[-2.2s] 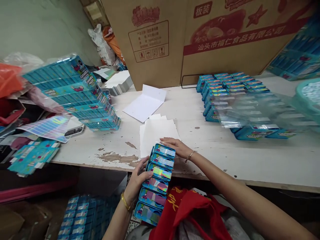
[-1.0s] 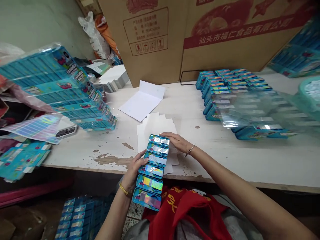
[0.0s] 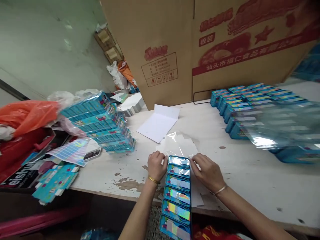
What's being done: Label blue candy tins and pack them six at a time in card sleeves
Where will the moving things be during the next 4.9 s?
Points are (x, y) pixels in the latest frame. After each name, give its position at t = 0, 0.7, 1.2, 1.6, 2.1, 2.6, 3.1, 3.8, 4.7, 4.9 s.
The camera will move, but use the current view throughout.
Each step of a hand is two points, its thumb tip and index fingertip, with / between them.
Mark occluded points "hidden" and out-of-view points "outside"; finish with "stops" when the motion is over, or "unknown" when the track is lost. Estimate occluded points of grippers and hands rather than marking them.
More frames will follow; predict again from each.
card tray filled with six blue candy tins: (178, 197) (178, 197) (178, 197) (178, 197) (175, 196) (175, 192) (172, 191) (173, 194) (171, 195) (169, 195)
clear plastic bag: (178, 148) (178, 143) (174, 142) (172, 141) (173, 145) (171, 147) (166, 149) (165, 153) (163, 152) (164, 155)
left hand: (166, 158)/(166, 162) (165, 156)/(163, 165) (163, 154)/(162, 163) (160, 160)/(161, 165) (161, 163)/(161, 168) (161, 161)/(161, 160) (156, 164)/(158, 165) (156, 164)/(157, 168) (156, 175)/(156, 178) (157, 172)/(156, 178)
right hand: (192, 162)/(194, 167) (189, 163)/(187, 167) (187, 158)/(183, 160) (186, 164)/(181, 162) (186, 164)/(187, 171) (184, 164)/(184, 170) (183, 164)/(183, 170) (180, 166)/(179, 168) (182, 167)/(183, 171) (181, 167)/(182, 172)

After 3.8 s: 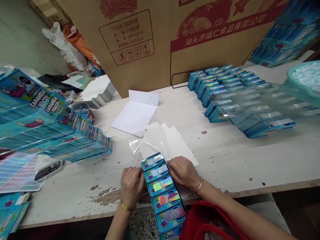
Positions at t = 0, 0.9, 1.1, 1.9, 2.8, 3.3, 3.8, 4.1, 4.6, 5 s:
card tray filled with six blue candy tins: (163, 195) (162, 197) (160, 197) (170, 196) (174, 180) (98, 191) (82, 179) (86, 167) stops
clear plastic bag: (150, 153) (147, 153) (148, 156) (168, 195) (174, 176) (96, 189) (81, 177) (85, 165) stops
white and blue card sleeve: (173, 145) (173, 145) (173, 145) (173, 145) (173, 145) (173, 145) (173, 145) (173, 145) (176, 166) (185, 171)
left hand: (142, 172)/(143, 175) (143, 185)/(145, 188) (144, 180)/(144, 187) (206, 237)/outside (141, 197)/(138, 202) (54, 218)/(51, 226) (48, 189)/(44, 198) (47, 187)/(38, 190) (194, 213)/(188, 194) (191, 198)/(189, 200)
right hand: (169, 166)/(168, 169) (171, 166)/(172, 169) (169, 165)/(171, 170) (206, 196)/(215, 206) (215, 182)/(219, 188) (122, 185)/(133, 188) (95, 171)/(105, 177) (122, 169)/(126, 165) (199, 191)/(189, 170) (211, 189)/(197, 180)

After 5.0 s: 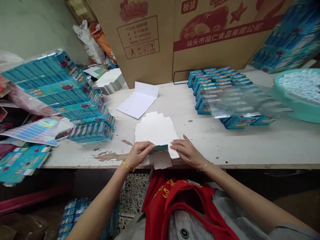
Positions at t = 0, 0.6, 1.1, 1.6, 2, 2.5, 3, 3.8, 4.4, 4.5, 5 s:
white and blue card sleeve: (160, 137) (166, 144) (166, 140) (168, 137) (170, 134) (169, 133) (169, 134) (168, 133) (177, 154) (176, 153) (178, 152)
left hand: (157, 148)/(156, 151) (154, 167)/(159, 165) (162, 155)/(167, 158) (170, 160)/(169, 161) (173, 161)/(172, 159) (167, 154)/(156, 138) (169, 157)/(167, 138) (178, 159)/(181, 151) (172, 144)/(174, 138) (172, 144)/(173, 139) (171, 138)/(171, 139)
right hand: (177, 153)/(170, 147) (186, 161)/(181, 160) (183, 156)/(179, 156) (189, 169)/(177, 158) (185, 161)/(177, 153) (184, 160)/(175, 151) (177, 157)/(175, 159) (185, 147)/(196, 130) (188, 153)/(182, 145) (188, 150)/(184, 141) (193, 143)/(189, 144)

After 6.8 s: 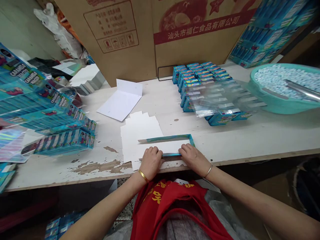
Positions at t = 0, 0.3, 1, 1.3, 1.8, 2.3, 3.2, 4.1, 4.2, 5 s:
white and blue card sleeve: (167, 147) (168, 147) (169, 142) (166, 144) (178, 147) (180, 145) (178, 138) (175, 136) (175, 137) (176, 140)
stack of clear plastic bags: (225, 99) (225, 99) (225, 99) (225, 99) (225, 99) (225, 99) (225, 99) (225, 99) (225, 99) (251, 132)
left hand: (163, 159)/(160, 157) (165, 158)/(161, 157) (172, 158)/(167, 154) (148, 140)/(162, 140) (164, 163)/(165, 163) (174, 164)/(171, 165) (179, 154)/(179, 144) (180, 159)/(176, 160) (179, 160)/(176, 161) (212, 104)/(214, 95)
right hand: (183, 153)/(181, 155) (179, 155)/(181, 156) (185, 147)/(186, 147) (170, 165)/(165, 149) (181, 180)/(180, 168) (184, 163)/(184, 165) (189, 160)/(188, 150) (183, 157)/(184, 147) (192, 137)/(197, 121) (256, 159)/(244, 147)

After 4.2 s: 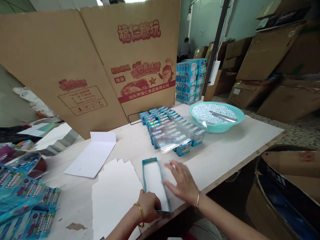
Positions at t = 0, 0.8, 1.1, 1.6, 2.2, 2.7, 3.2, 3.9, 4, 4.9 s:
bunch of three blue candy tins: (181, 145) (181, 145) (182, 139) (188, 142) (161, 143) (157, 163) (155, 161) stops
bunch of three blue candy tins: (196, 137) (196, 137) (196, 137) (196, 137) (196, 137) (196, 137) (196, 137) (197, 131) (195, 127) (168, 145)
stack of clear plastic bags: (177, 134) (209, 161) (209, 160) (209, 152) stops
left hand: (161, 215)/(158, 217) (171, 145)/(171, 137) (186, 146)/(179, 131) (187, 149)/(183, 136) (159, 153)/(149, 128) (151, 178)/(155, 153) (192, 128)/(191, 121) (202, 135)/(196, 121) (201, 133)/(194, 118) (167, 151)/(161, 125)
right hand: (165, 181)/(164, 164) (226, 186)/(211, 177) (222, 188)/(208, 174) (208, 204)/(203, 171) (185, 192)/(184, 170) (167, 191)/(166, 172) (205, 139)/(201, 126) (203, 148)/(198, 142) (200, 148)/(196, 143) (202, 152)/(201, 146)

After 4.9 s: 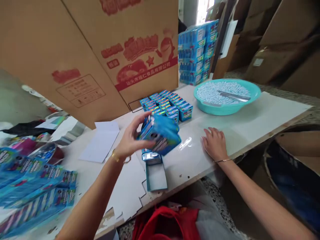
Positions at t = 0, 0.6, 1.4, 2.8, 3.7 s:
bunch of three blue candy tins: (160, 133) (153, 174) (156, 170) (153, 166) (153, 166)
clear plastic bag: hidden hidden hidden (191, 144) (184, 157)
left hand: (156, 141)/(151, 112) (150, 191)/(157, 165) (160, 191)/(162, 163) (190, 155)/(186, 163) (186, 165)/(185, 171)
right hand: (201, 136)/(202, 130) (167, 172)/(161, 158) (168, 176)/(161, 161) (193, 146)/(190, 141) (193, 168)/(189, 165)

